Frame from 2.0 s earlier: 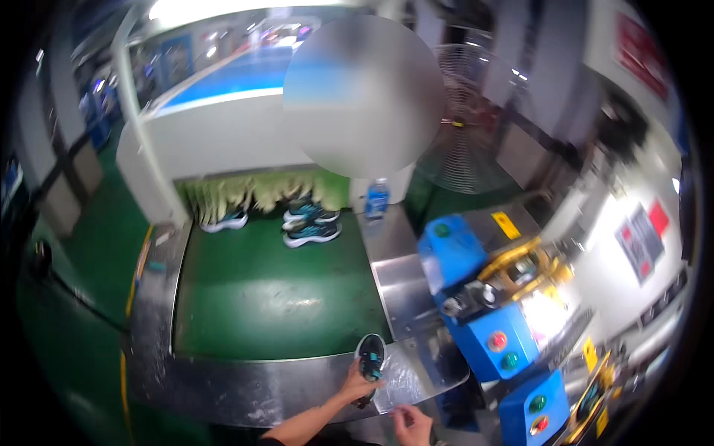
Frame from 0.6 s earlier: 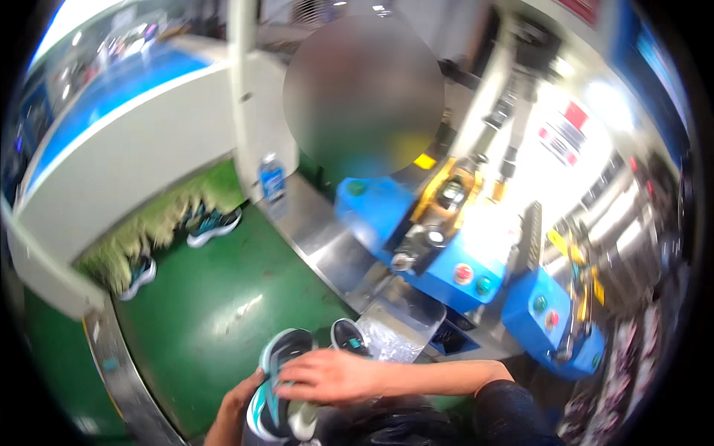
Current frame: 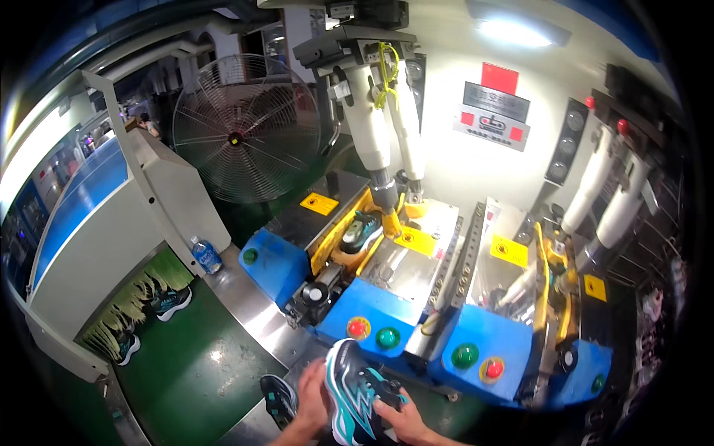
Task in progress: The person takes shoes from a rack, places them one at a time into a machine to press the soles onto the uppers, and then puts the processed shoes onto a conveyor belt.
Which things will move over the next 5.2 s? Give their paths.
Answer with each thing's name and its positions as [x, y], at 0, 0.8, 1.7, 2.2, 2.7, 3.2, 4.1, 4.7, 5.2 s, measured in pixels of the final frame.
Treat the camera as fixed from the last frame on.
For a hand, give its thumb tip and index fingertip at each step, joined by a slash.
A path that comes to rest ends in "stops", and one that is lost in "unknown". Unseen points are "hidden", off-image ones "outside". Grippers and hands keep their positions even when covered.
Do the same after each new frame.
black and teal sneaker with white sole: [359, 232] [302, 225] [229, 325] [251, 368] outside outside hidden hidden hidden
black and teal sneaker with white sole: [360, 396] [324, 269] [353, 223] [342, 239] [342, 239] hidden hidden hidden hidden
left hand: [322, 366]/[323, 354] [277, 237]/[282, 232] [218, 366]/[225, 359] [221, 395]/[224, 375] outside [133, 430]/[146, 429] unknown
right hand: [373, 407]/[378, 385] [359, 295]/[365, 291] [353, 224]/[373, 216] [355, 383]/[374, 344] outside [272, 437]/[298, 426] unknown

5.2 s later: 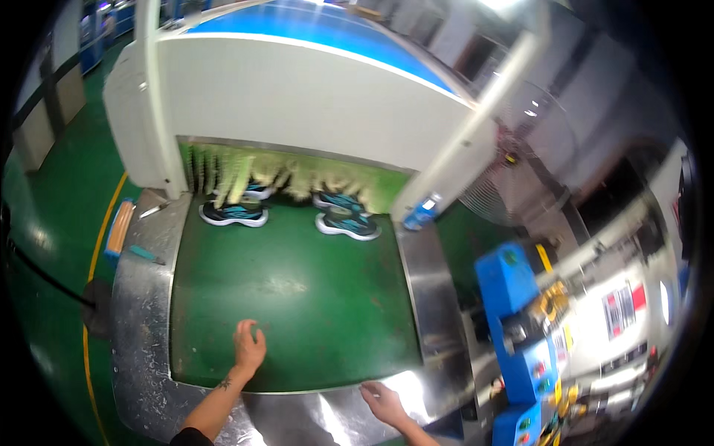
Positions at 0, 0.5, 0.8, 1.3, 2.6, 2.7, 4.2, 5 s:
black and teal sneaker with white sole: [234, 213] [222, 228] [267, 327] [412, 411] outside outside [578, 433] hidden
black and teal sneaker with white sole: hidden hidden hidden [569, 439] outside outside [432, 426] [365, 406]
left hand: [260, 334]/[254, 325] [220, 353]/[212, 341] [198, 319]/[191, 308] [384, 402]/[388, 367] outside/[521, 445] outside outside/[388, 433] [257, 331]/[250, 314]
right hand: [364, 388]/[367, 381] [229, 244]/[241, 228] [275, 338]/[293, 342] [389, 440]/[417, 407] outside outside outside [338, 356]/[343, 325]

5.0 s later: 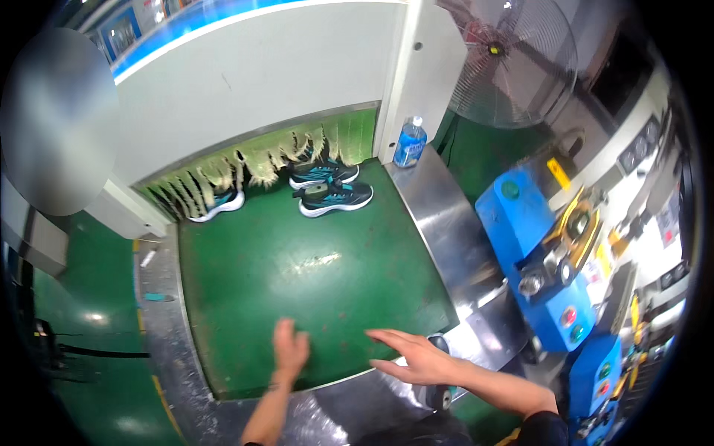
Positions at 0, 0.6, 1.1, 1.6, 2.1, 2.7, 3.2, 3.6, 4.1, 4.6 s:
black and teal sneaker with white sole: [578, 223] [578, 223] [578, 223] [578, 223] [569, 219] [410, 242] [468, 252] [526, 319] [491, 438] [390, 436]
black and teal sneaker with white sole: [437, 374] [437, 374] [437, 374] [437, 374] [437, 374] [437, 374] [437, 374] [437, 374] [437, 374] [424, 356]
black and teal sneaker with white sole: [336, 198] [327, 269] [366, 360] [555, 360] [578, 321] [564, 222] [567, 217] [567, 217] [567, 217] hidden
left hand: [304, 337]/[291, 324] [252, 335]/[241, 325] [359, 372]/[386, 348] [537, 315]/[528, 286] [565, 212]/[559, 204] [379, 279]/[368, 271] [429, 281]/[425, 269] [492, 353]/[477, 328] [501, 437]/[502, 408] [354, 409]/[368, 397]
right hand: [376, 355]/[372, 321] [334, 273]/[346, 249] [460, 400]/[478, 352] [557, 383]/[558, 363] [581, 350]/[579, 340] [563, 219]/[574, 224] [563, 229]/[571, 222] [552, 351]/[571, 325] [480, 423]/[453, 431] [419, 379]/[437, 370]

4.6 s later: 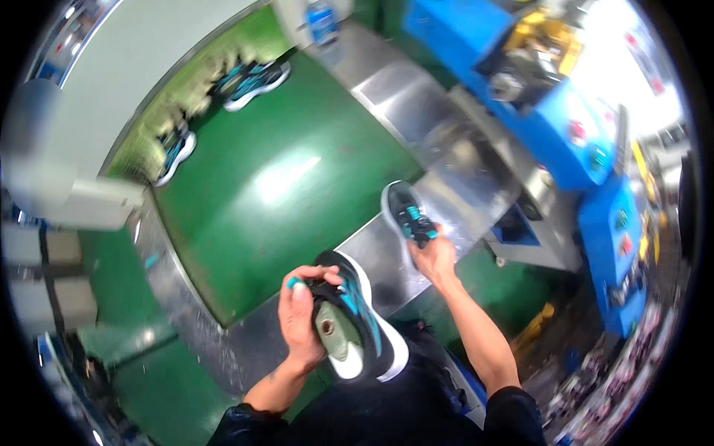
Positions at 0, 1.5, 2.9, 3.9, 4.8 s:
black and teal sneaker with white sole: [354, 319] outside hidden hidden hidden
black and teal sneaker with white sole: hidden hidden hidden [626, 215] [571, 284]
black and teal sneaker with white sole: [175, 156] [175, 156] [394, 261] [617, 331] [633, 228]
left hand: [300, 286]/[319, 270] [447, 405]/[452, 397] [241, 254]/[230, 239] [627, 229]/[626, 200] [576, 294]/[558, 280]
right hand: [412, 246]/[431, 233] [461, 422]/[462, 422] [397, 279]/[416, 267] [595, 363]/[600, 344] [632, 221]/[636, 223]

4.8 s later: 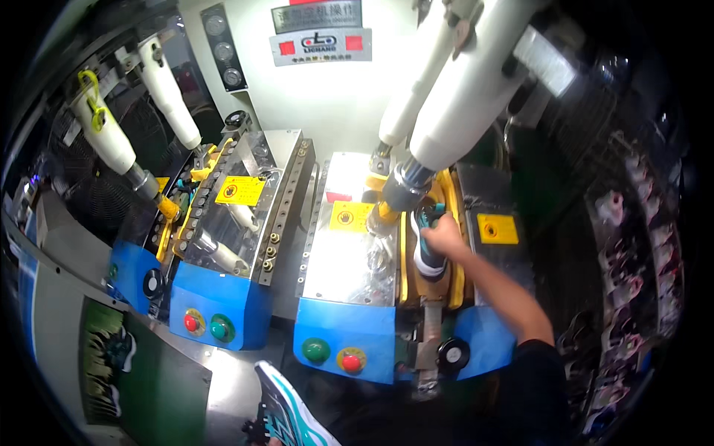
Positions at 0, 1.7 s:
black and teal sneaker with white sole: [290, 415] [228, 433]
left hand: [271, 430]/[277, 416] [251, 441]/[224, 434]
right hand: [423, 232]/[438, 220] outside

